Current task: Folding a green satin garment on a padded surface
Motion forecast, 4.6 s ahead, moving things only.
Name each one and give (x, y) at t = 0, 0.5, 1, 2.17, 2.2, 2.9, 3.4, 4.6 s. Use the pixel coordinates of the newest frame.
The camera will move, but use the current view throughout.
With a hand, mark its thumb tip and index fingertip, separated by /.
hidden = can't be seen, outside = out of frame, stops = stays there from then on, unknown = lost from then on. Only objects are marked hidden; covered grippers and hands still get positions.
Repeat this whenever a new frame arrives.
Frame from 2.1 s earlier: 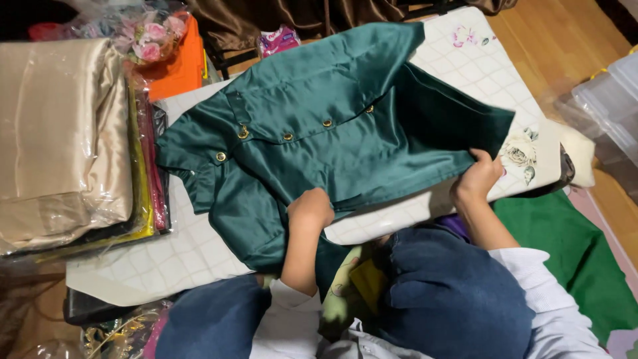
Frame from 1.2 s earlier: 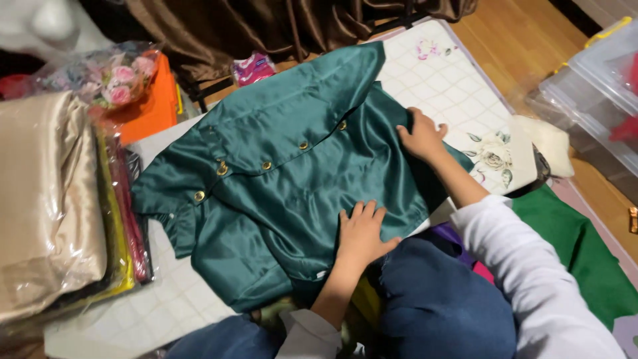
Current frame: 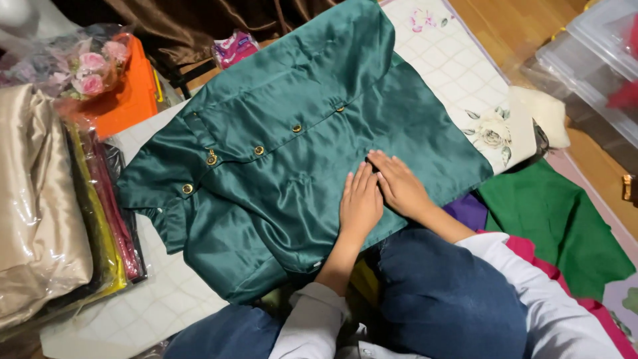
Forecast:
left hand: (376, 189)/(377, 176) (353, 183)/(330, 164) (383, 184)/(380, 161) (371, 183)/(360, 158) (369, 184)/(357, 159) (368, 185)/(365, 161) (333, 187)/(312, 168) (317, 215)/(310, 192)
right hand: (383, 176)/(369, 154) (433, 144)/(442, 120) (383, 172)/(373, 151) (384, 171)/(380, 146) (385, 169)/(381, 144) (370, 178)/(363, 153) (381, 154)/(386, 136) (315, 206)/(300, 184)

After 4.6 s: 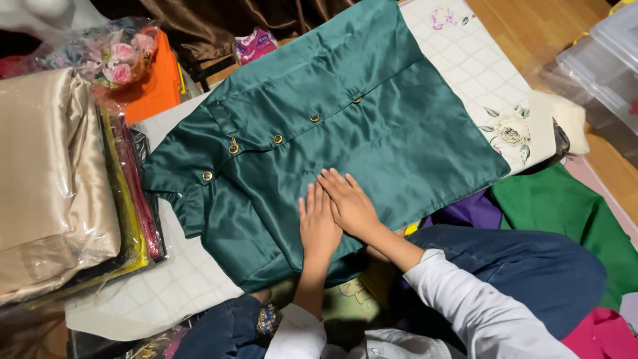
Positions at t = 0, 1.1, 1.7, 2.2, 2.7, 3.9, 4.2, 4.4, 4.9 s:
dark green satin shirt with gold buttons: (319, 141) (320, 142) (319, 143) (315, 151) (315, 156) (313, 155) stops
left hand: (334, 208)/(328, 185) (309, 205)/(285, 189) (329, 212)/(326, 186) (277, 221)/(257, 206) (227, 250)/(203, 259) (222, 252)/(205, 248) (252, 216)/(242, 199) (241, 220)/(218, 205) (214, 226)/(189, 219)
right hand: (333, 199)/(319, 176) (352, 185)/(349, 162) (332, 202)/(316, 182) (346, 189)/(341, 165) (302, 216)/(299, 189) (293, 218)/(296, 191) (248, 215)/(236, 194) (256, 214)/(248, 190) (298, 184)/(298, 158)

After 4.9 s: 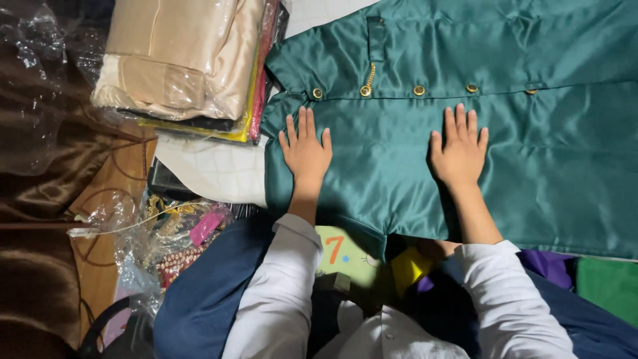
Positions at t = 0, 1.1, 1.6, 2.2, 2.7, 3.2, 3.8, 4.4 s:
dark green satin shirt with gold buttons: (468, 112) (468, 110) (470, 115) (470, 114) (469, 114) (461, 115) (471, 118) (478, 142)
left hand: (326, 129)/(308, 108) (442, 162)/(452, 138) (462, 145)/(465, 126) (491, 145)/(496, 118) (536, 252)/(552, 213) (519, 215)/(534, 205) (541, 225)/(556, 214) (541, 291)/(551, 275)
right hand: (433, 135)/(448, 109) (450, 158)/(457, 132) (520, 141)/(529, 123) (552, 128)/(566, 103) (589, 163)/(636, 149) (608, 164)/(626, 170) (605, 151)/(609, 177) (634, 216)/(625, 198)

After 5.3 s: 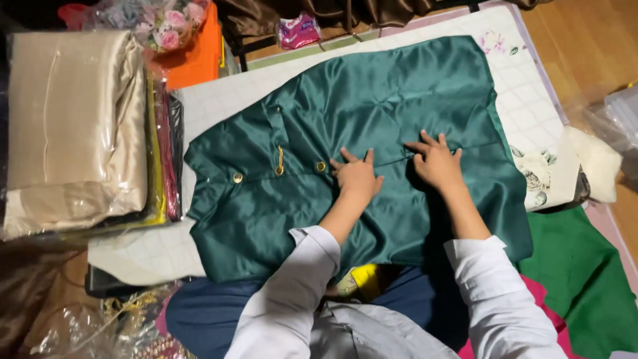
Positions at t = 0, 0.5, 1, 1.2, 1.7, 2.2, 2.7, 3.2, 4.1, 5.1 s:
dark green satin shirt with gold buttons: (359, 160) (361, 162) (355, 164) (353, 161) (350, 160) (348, 164) (343, 174) (347, 170) (354, 166) (361, 163)
left hand: (381, 179)/(369, 152) (397, 138)/(394, 112) (401, 134)/(404, 111) (404, 131)/(402, 111) (413, 121)/(411, 97) (399, 110)/(393, 96) (402, 72)/(391, 61) (409, 65)/(410, 44) (399, 93)/(399, 77) (366, 127)/(360, 105)
right hand: (419, 158)/(406, 149) (410, 141)/(406, 123) (417, 126)/(416, 107) (448, 113)/(456, 97) (434, 113)/(438, 92) (404, 117)/(413, 94) (398, 119)/(408, 98) (400, 120)/(409, 99) (399, 84)/(398, 68) (402, 116)/(401, 96)

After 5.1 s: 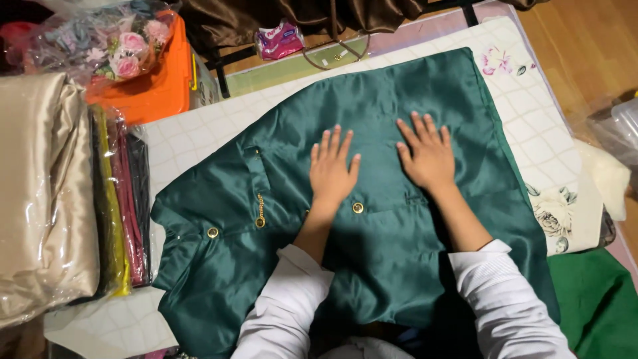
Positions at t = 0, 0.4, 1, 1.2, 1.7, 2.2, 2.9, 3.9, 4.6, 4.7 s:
dark green satin shirt with gold buttons: (354, 199) (354, 204) (358, 202) (359, 203) (354, 214) (358, 214) (358, 211) (355, 213) stops
left hand: (358, 158)/(350, 132) (361, 163)/(358, 140) (318, 177)/(313, 155) (292, 186)/(283, 160) (291, 203)/(282, 177) (249, 220)/(234, 197) (194, 195)/(178, 186) (237, 195)/(230, 194) (206, 216)/(200, 183) (200, 192)/(213, 197)
right hand: (399, 146)/(398, 121) (425, 145)/(433, 120) (381, 163)/(384, 139) (401, 154)/(411, 132) (313, 182)/(311, 158) (327, 167)/(335, 142) (281, 187)/(285, 164) (259, 212)/(259, 176) (282, 206)/(276, 180) (284, 207)/(278, 182)

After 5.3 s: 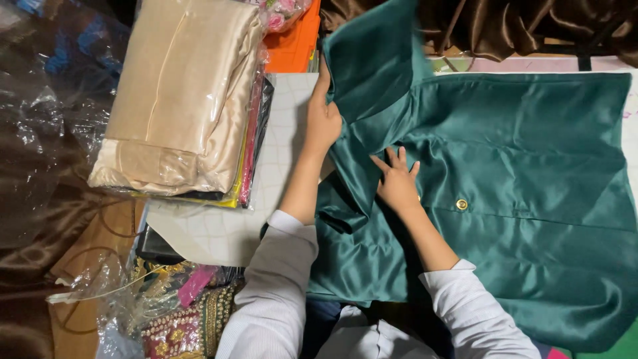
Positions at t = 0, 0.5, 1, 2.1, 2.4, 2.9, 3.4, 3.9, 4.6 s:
dark green satin shirt with gold buttons: (461, 197) (461, 191) (461, 192) (456, 187) (461, 191) (452, 184) (460, 185) (456, 186) (464, 184)
left hand: (327, 112)/(326, 57) (342, 168)/(331, 129) (344, 142)/(336, 125) (418, 200)/(416, 174) (410, 197)/(410, 171) (436, 241)/(443, 216) (496, 253)/(504, 231) (491, 248)/(496, 218) (491, 247)/(497, 218)
right hand: (380, 179)/(373, 157) (366, 170)/(371, 139) (369, 184)/(365, 157) (421, 206)/(423, 178) (461, 232)/(450, 209) (466, 246)/(464, 220) (509, 242)/(505, 219) (579, 245)/(592, 222) (564, 257)/(584, 238)

